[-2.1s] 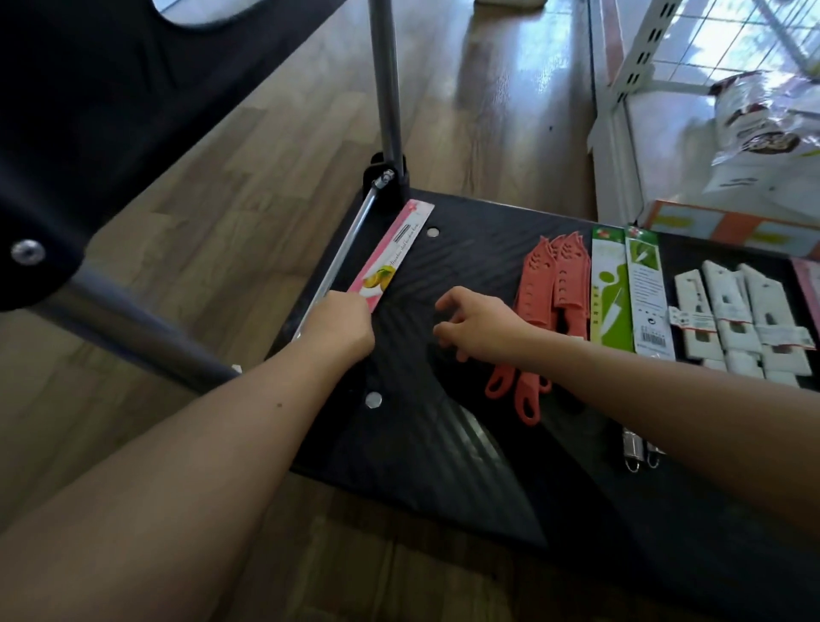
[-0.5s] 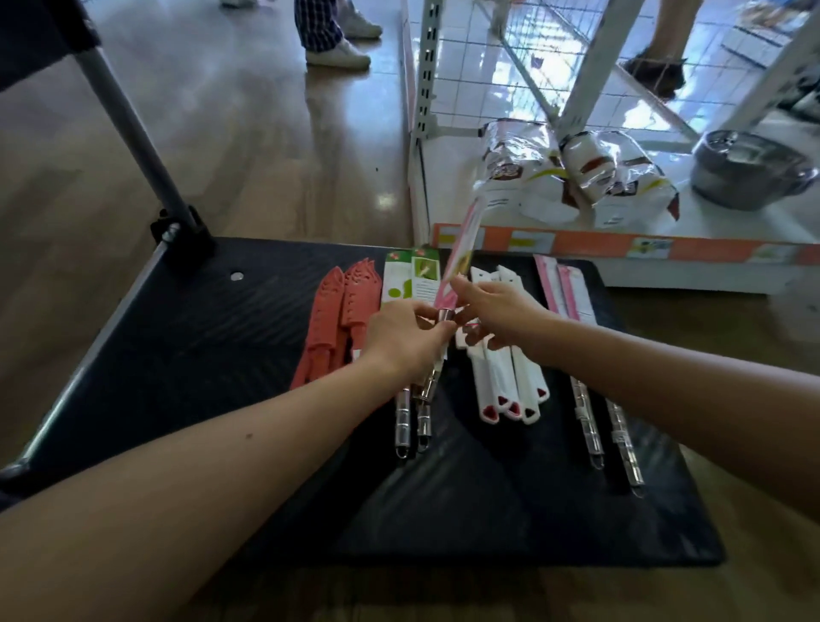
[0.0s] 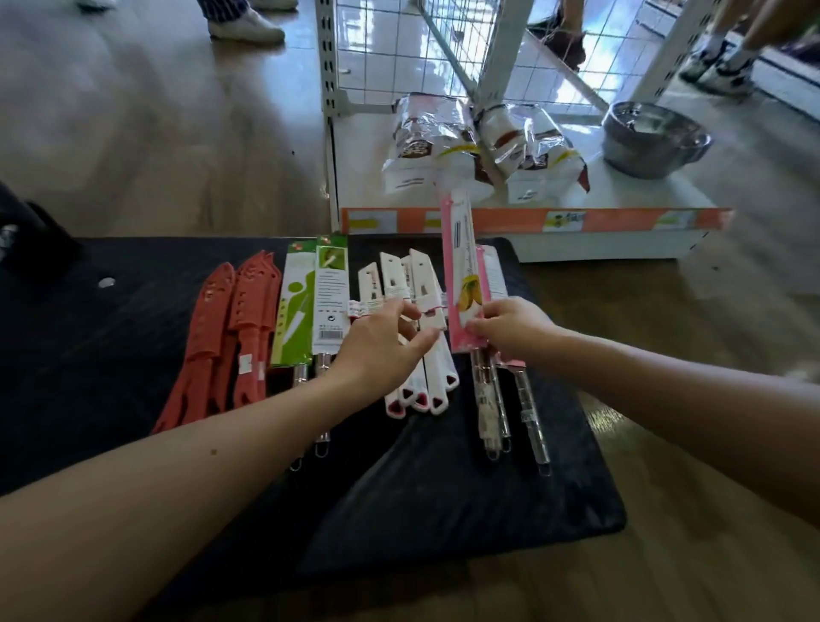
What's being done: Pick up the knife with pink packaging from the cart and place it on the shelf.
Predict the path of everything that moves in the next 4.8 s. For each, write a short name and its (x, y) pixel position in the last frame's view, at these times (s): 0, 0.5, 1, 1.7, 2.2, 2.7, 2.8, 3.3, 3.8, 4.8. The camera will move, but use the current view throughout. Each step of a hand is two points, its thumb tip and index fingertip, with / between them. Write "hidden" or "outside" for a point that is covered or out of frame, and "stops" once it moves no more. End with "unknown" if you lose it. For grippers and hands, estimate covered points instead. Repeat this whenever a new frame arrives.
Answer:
pink-packaged knife with fruit picture: (471, 327) (508, 349) stops
pink-packaged knife with blue mark: (512, 353) (512, 353) (512, 353) (512, 353) (512, 353) (512, 353) (512, 353) (518, 348) (530, 351) (535, 350)
left hand: (440, 320)/(422, 309) (441, 310)/(434, 304) (434, 329)/(432, 329) (459, 316)/(465, 324) (496, 321)/(489, 327) (538, 369)/(493, 376) (546, 386)/(503, 398) (537, 401)/(510, 404) (530, 391)/(520, 401) (536, 394)/(507, 394)
right hand: (464, 321)/(460, 332) (501, 342)/(507, 352) (509, 305)/(509, 316) (533, 341)/(528, 350) (536, 318)/(536, 335) (523, 359)/(533, 375) (521, 370)/(535, 388) (513, 380)/(529, 393) (520, 392)/(553, 393) (533, 385)/(546, 393)

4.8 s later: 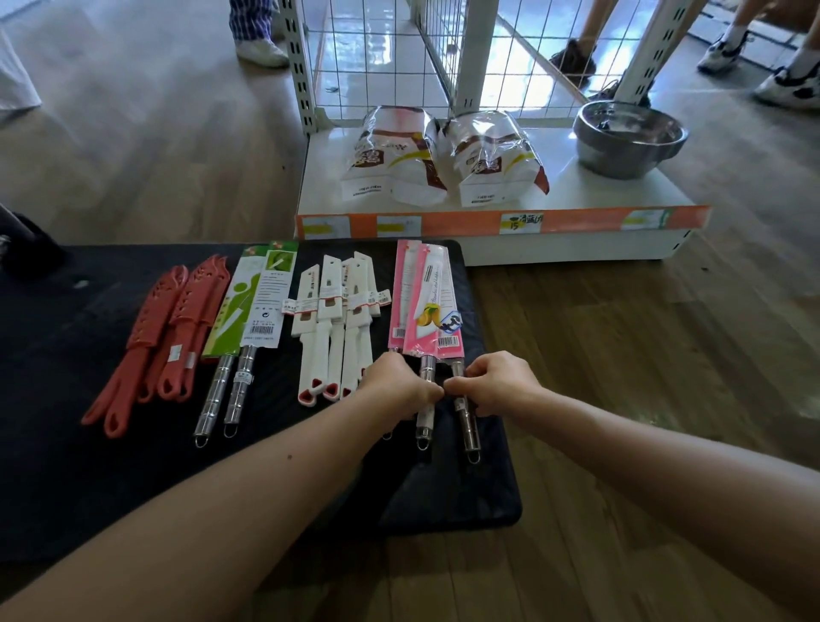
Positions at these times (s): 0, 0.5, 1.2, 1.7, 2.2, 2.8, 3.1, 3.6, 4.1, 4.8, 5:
pink-packaged knife with fruit picture: (427, 341) (405, 269) hidden hidden hidden hidden hidden hidden hidden hidden hidden
pink-packaged knife with blue mark: (451, 345) (446, 280) hidden hidden hidden hidden hidden hidden hidden hidden hidden
left hand: (444, 387)/(422, 387) (425, 318)/(421, 327) unknown
right hand: (441, 378)/(456, 387) (433, 308)/(448, 315) unknown

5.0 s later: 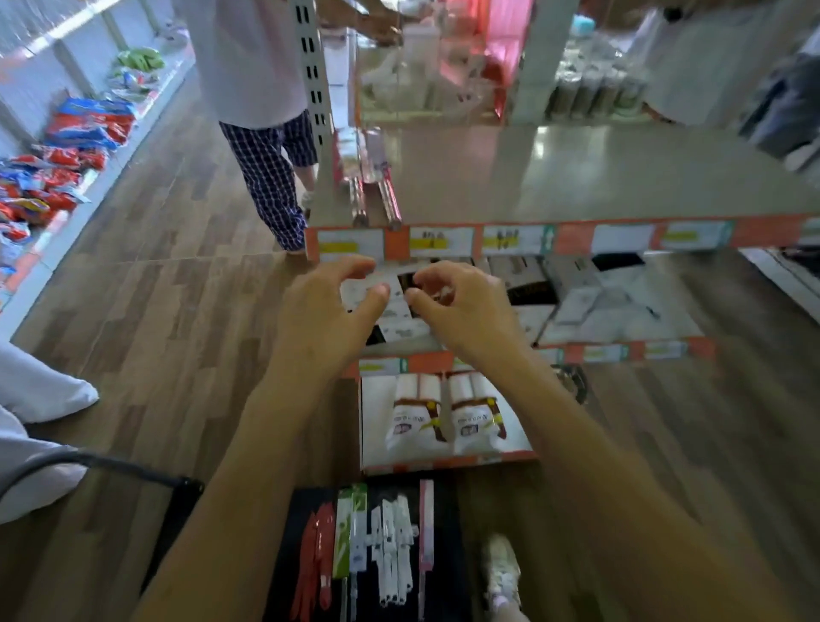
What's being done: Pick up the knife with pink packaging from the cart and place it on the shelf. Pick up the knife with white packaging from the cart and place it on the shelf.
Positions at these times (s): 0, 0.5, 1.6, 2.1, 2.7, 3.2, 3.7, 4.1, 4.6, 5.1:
pink-packaged steel knife: (427, 551) (427, 551) (428, 540) (427, 542) (424, 540) (453, 506) (545, 437) (539, 425) (462, 302) (435, 221)
white sheathed knife: hidden hidden (391, 550) (398, 551) (406, 548) (421, 512) (515, 493) (507, 481) (402, 295) (374, 197)
left hand: (383, 275)/(373, 247) (440, 482)/(426, 448) (408, 570)/(393, 564) (402, 563)/(392, 560) (409, 560)/(406, 566) (421, 532)/(419, 524) (519, 519)/(529, 523) (517, 509)/(508, 490) (411, 306)/(408, 314) (381, 206)/(383, 223)
right hand: (409, 279)/(413, 265) (463, 475)/(464, 454) (416, 575)/(427, 576) (419, 575)/(426, 587) (415, 565)/(418, 574) (443, 544)/(451, 555) (585, 538)/(590, 551) (577, 529)/(595, 554) (447, 327)/(461, 353) (416, 222)/(430, 246)

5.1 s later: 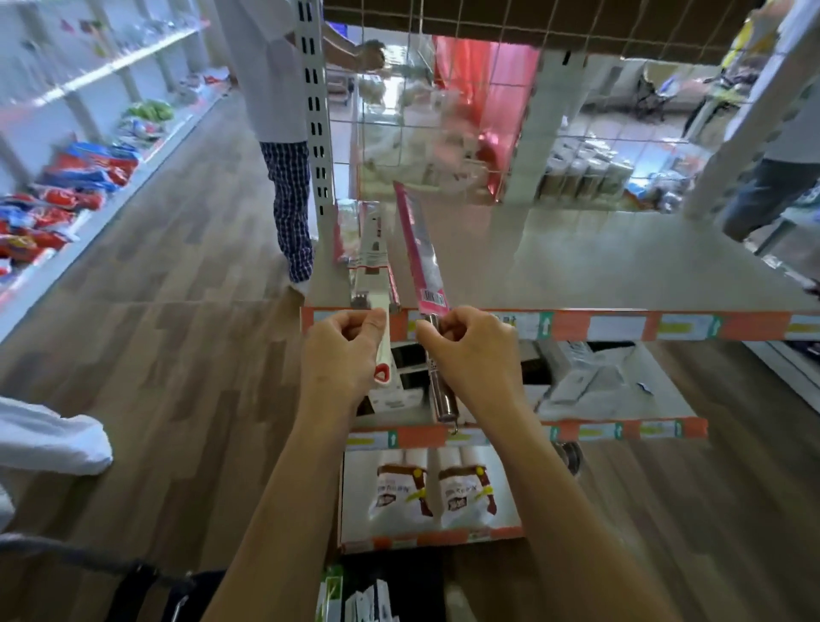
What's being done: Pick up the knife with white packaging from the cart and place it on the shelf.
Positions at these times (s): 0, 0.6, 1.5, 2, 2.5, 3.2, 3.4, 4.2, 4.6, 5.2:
pink-packaged steel knife: (433, 305) (409, 246) (404, 255) stops
white sheathed knife: (375, 290) (357, 235) (357, 240) (424, 240) (462, 258) (450, 258) stops
left hand: (382, 299)/(383, 313) (362, 239)/(369, 247) (359, 238)/(362, 249) (428, 240)/(426, 249) (484, 252)/(475, 255) (486, 276)/(472, 255) (482, 269)/(460, 237) (418, 477)/(397, 428) outside outside
right hand: (417, 315)/(429, 338) (405, 248)/(415, 275) (399, 257)/(404, 267) (438, 218)/(432, 239) (458, 251)/(456, 266) (459, 250)/(460, 251) (469, 240)/(471, 236) (447, 462)/(450, 426) outside outside

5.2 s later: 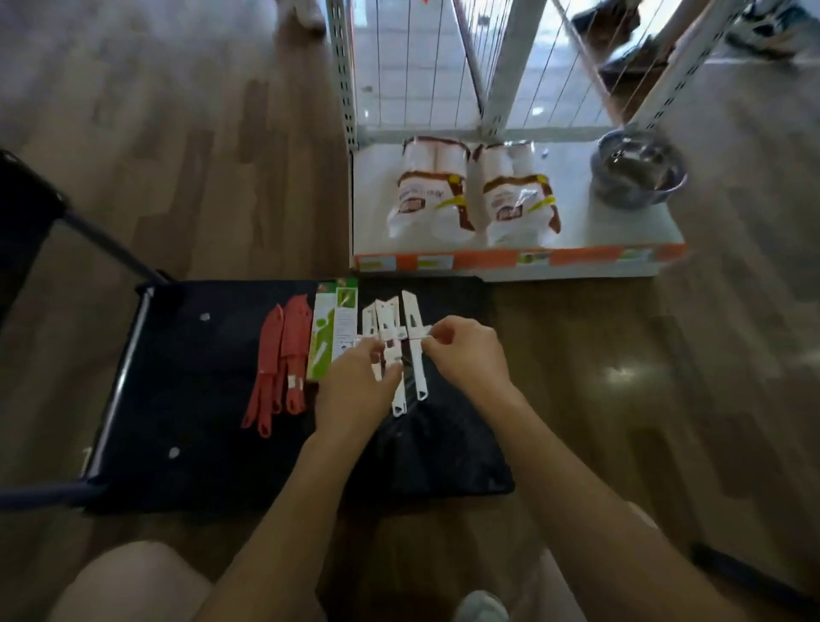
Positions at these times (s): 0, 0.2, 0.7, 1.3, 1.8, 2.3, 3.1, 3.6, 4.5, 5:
white sheathed knife: (392, 355) (392, 355) (392, 355) (387, 338) outside hidden hidden hidden hidden hidden
white sheathed knife: (415, 344) (415, 344) (416, 346) (413, 343) outside hidden hidden hidden hidden hidden
left hand: (398, 359)/(387, 345) (405, 385)/(391, 384) (404, 380)/(382, 378) (394, 361)/(393, 366) outside unknown
right hand: (423, 332)/(426, 329) (426, 364)/(426, 366) (413, 377)/(426, 371) (405, 368)/(408, 377) (536, 17)/(534, 91) unknown

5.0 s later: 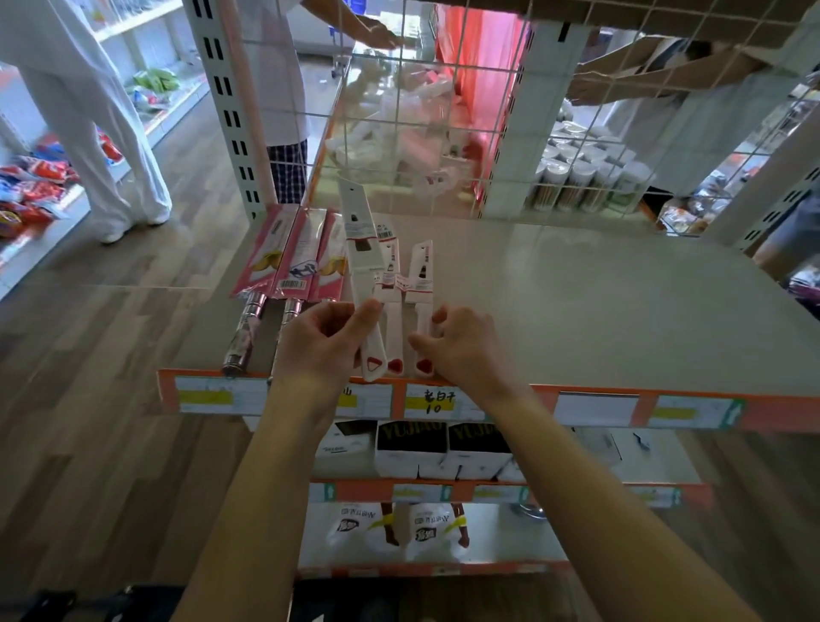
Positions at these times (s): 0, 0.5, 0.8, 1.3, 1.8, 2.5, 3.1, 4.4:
white sheathed knife: (365, 276) (366, 272) (369, 276) (427, 285) (467, 301) (456, 304) (452, 305) (413, 457)
left hand: (376, 295)/(377, 310) (376, 288)/(376, 302) (379, 291)/(379, 303) (433, 309)/(432, 320) (470, 313)/(455, 305) (432, 299)/(433, 305) (428, 308)/(432, 305) outside/(297, 621)
right hand: (407, 329)/(416, 332) (407, 333)/(410, 327) (408, 325)/(411, 314) (418, 289)/(411, 304) (455, 293)/(449, 312) (450, 301)/(459, 308) (445, 310)/(451, 305) outside/(381, 580)

